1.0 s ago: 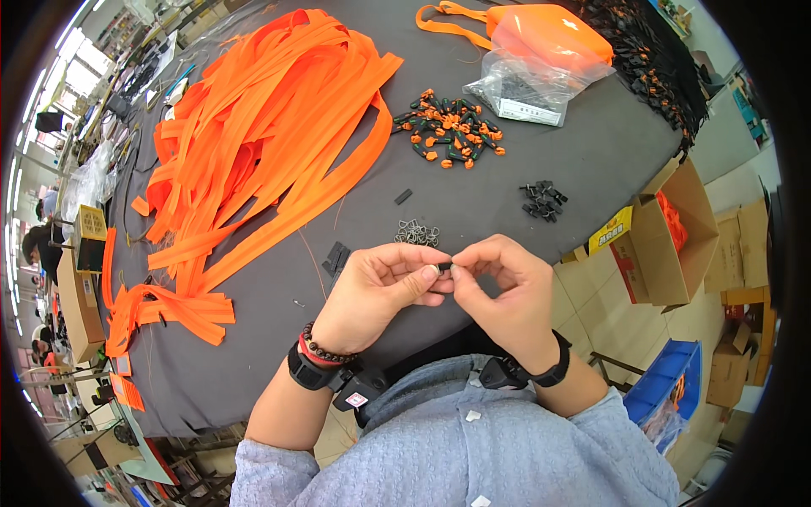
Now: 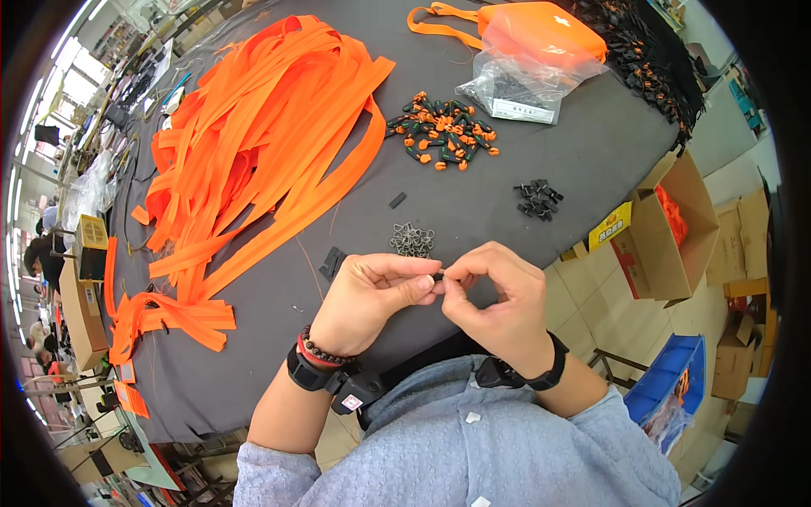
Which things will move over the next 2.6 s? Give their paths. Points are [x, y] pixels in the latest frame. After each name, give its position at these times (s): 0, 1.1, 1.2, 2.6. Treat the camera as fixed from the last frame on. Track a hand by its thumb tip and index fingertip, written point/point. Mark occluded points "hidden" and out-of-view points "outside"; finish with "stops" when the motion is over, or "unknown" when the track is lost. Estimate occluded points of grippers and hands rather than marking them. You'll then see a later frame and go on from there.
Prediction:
left hand: [425, 283]/[435, 267] [427, 275]/[428, 274] [426, 274]/[427, 274] [373, 253]/[375, 249]
right hand: [454, 283]/[457, 277] [446, 284]/[449, 269] [445, 284]/[446, 269] [516, 222]/[522, 210]

